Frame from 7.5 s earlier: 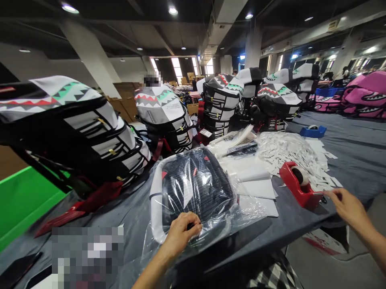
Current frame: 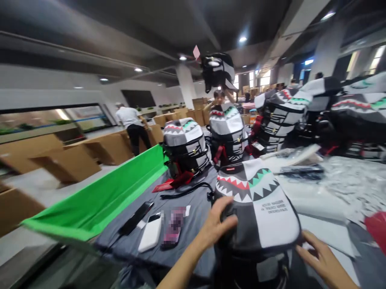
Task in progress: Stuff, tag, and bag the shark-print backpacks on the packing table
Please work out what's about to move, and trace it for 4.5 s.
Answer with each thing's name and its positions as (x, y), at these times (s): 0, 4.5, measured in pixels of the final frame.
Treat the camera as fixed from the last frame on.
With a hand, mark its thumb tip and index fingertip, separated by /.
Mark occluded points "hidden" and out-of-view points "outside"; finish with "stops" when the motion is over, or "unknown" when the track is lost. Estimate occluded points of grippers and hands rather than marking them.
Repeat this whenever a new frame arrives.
right hand: (293, 249)/(287, 242) (302, 208)/(306, 214)

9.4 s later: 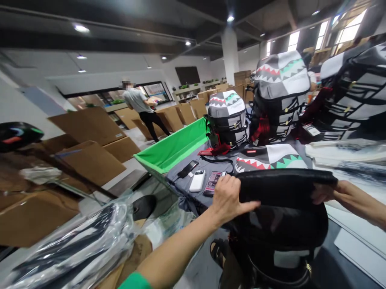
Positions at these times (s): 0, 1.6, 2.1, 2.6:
black and white shark-print backpack: (280, 201) (288, 204) (286, 207) (281, 198)
left hand: (256, 201)/(238, 191) (263, 155)/(259, 163) (264, 174)/(261, 176) (230, 190)/(234, 188)

